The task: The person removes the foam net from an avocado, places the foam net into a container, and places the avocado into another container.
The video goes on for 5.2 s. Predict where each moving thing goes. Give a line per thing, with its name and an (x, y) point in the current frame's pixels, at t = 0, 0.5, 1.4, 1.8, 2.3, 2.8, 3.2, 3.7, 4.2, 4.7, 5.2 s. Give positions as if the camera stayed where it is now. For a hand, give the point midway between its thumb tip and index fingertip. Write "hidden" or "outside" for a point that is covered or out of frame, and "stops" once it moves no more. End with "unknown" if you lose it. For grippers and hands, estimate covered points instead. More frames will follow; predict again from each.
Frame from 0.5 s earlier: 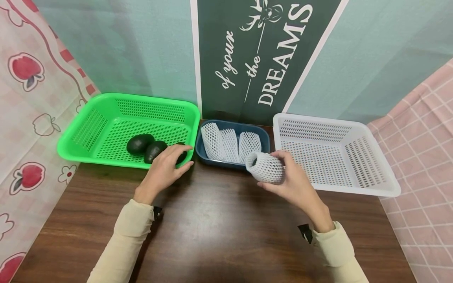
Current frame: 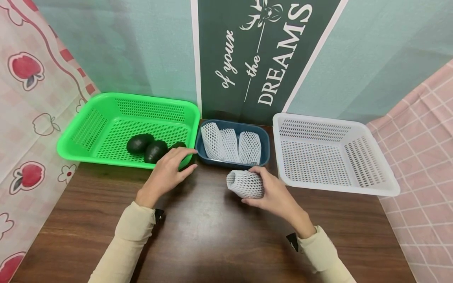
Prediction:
dark avocado: (248, 185) (238, 193) (238, 193) (239, 193) (240, 193) (237, 193) (236, 193) (231, 192) (223, 184) (211, 164) (183, 149)
white foam net sleeve: (246, 184) (237, 193) (236, 193) (238, 193) (240, 193) (242, 193) (243, 193) (242, 192) (242, 185) (246, 174) (250, 157)
left hand: (200, 159) (201, 163) (211, 170) (222, 180) (233, 189) (235, 192) (238, 192) (238, 193) (230, 185) (212, 166) (184, 150)
right hand: (251, 187) (242, 195) (243, 197) (244, 197) (245, 198) (248, 199) (248, 198) (248, 196) (251, 189) (260, 175) (261, 155)

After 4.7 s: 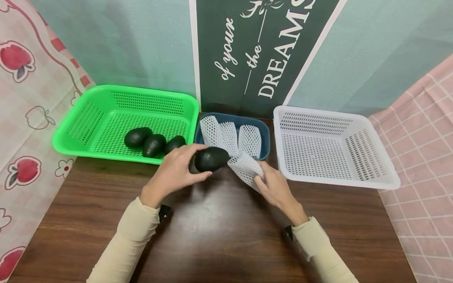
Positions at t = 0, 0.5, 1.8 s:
dark avocado: (211, 159) (182, 144) (113, 131)
white foam net sleeve: (246, 169) (251, 152) (233, 137)
left hand: (212, 161) (183, 145) (113, 131)
right hand: (260, 170) (262, 150) (243, 148)

